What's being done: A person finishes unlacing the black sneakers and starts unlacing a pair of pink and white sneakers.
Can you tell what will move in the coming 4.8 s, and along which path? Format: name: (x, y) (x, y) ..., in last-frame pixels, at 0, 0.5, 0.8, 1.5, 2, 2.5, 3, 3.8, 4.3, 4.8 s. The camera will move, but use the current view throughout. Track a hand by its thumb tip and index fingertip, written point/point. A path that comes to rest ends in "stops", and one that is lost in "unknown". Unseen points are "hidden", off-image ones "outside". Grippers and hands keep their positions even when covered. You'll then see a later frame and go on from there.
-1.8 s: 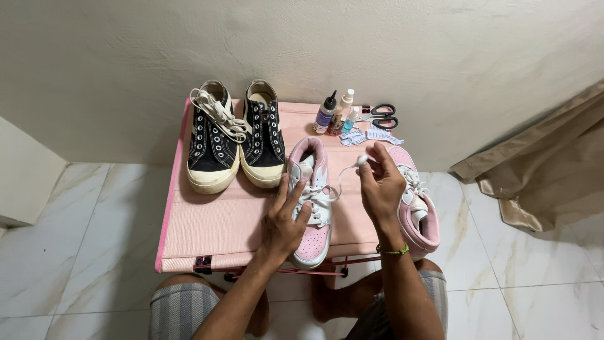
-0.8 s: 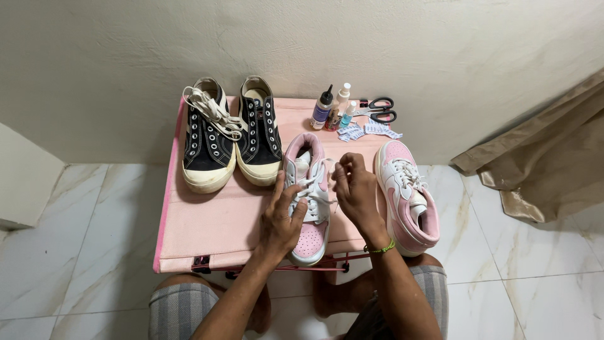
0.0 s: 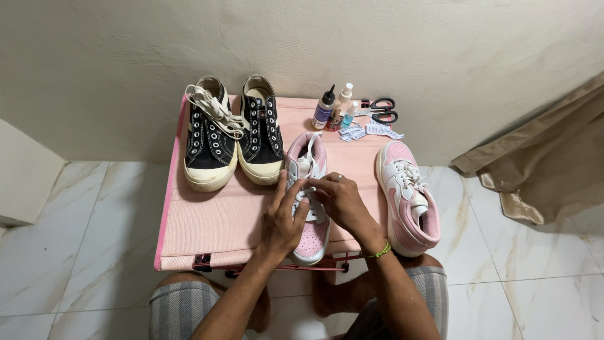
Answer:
left hand: (305, 199)/(306, 179) (304, 199)/(305, 178) (305, 198)/(308, 180) (305, 193)/(306, 192) (303, 198)/(308, 182) stops
right hand: (316, 192)/(306, 183) (318, 191)/(317, 185) (319, 188)/(316, 188) (314, 182)/(311, 197) (315, 195)/(308, 183) (321, 184)/(317, 180) (322, 184)/(321, 183) (322, 186)/(324, 183) (326, 183)/(324, 186) (330, 180)/(328, 183)

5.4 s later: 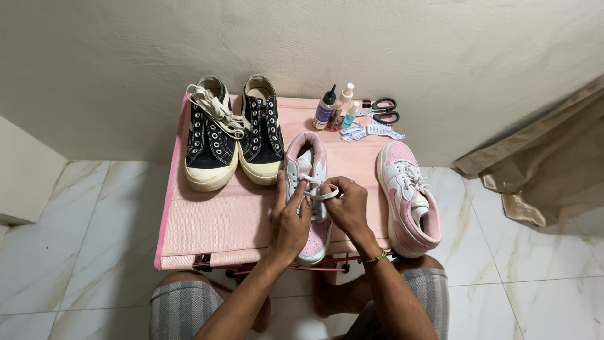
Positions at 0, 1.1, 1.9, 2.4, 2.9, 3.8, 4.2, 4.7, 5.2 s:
right hand: (322, 183)/(325, 188) (318, 187)/(321, 187) (327, 183)/(327, 183) (322, 184)/(321, 184) (327, 182)/(326, 179) (355, 189)/(367, 146) (324, 202)/(324, 198) (336, 185)/(340, 168) (314, 203)/(317, 185)

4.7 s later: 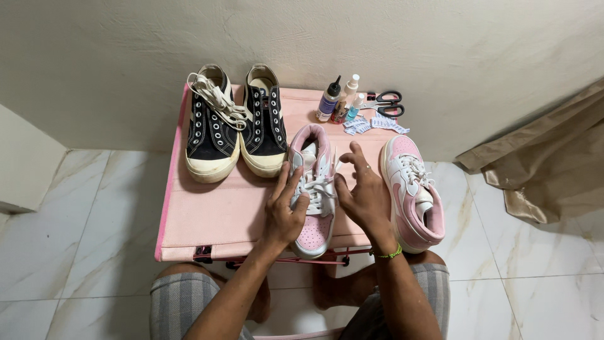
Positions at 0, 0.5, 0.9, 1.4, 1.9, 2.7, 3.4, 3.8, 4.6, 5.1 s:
left hand: (306, 195)/(301, 166) (306, 200)/(310, 176) (307, 201)/(310, 174) (301, 198)/(298, 186) (302, 199)/(296, 193) (300, 194)/(294, 186) (307, 212)/(297, 178) (305, 208)/(304, 187) (305, 201)/(290, 178) (301, 193)/(299, 165)
right hand: (339, 179)/(344, 162) (317, 197)/(320, 179) (320, 192)/(329, 174) (319, 194)/(329, 173) (319, 195)/(328, 174) (322, 194)/(331, 173) (312, 214)/(328, 176) (320, 206)/(324, 188) (320, 198)/(332, 188) (303, 185)/(304, 183)

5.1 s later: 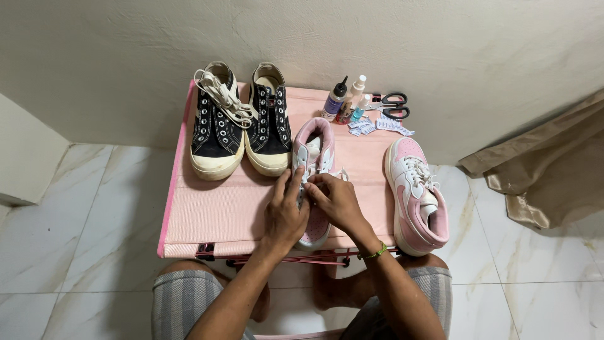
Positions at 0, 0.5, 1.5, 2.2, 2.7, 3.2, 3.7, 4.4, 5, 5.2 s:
right hand: (308, 185)/(308, 182) (305, 185)/(307, 185) (328, 180)/(323, 177) (327, 181)/(331, 187) (311, 185)/(310, 186) (307, 184)/(307, 187) (322, 174)/(321, 181) (307, 181)/(308, 187) (314, 174)/(312, 176) (310, 179)/(309, 184)

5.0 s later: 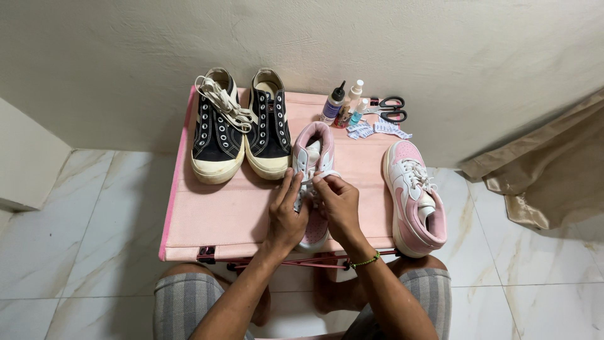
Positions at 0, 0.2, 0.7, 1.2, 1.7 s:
right hand: (314, 177)/(311, 179) (309, 183)/(309, 187) (309, 182)/(308, 185) (326, 177)/(325, 177) (314, 178)/(311, 179)

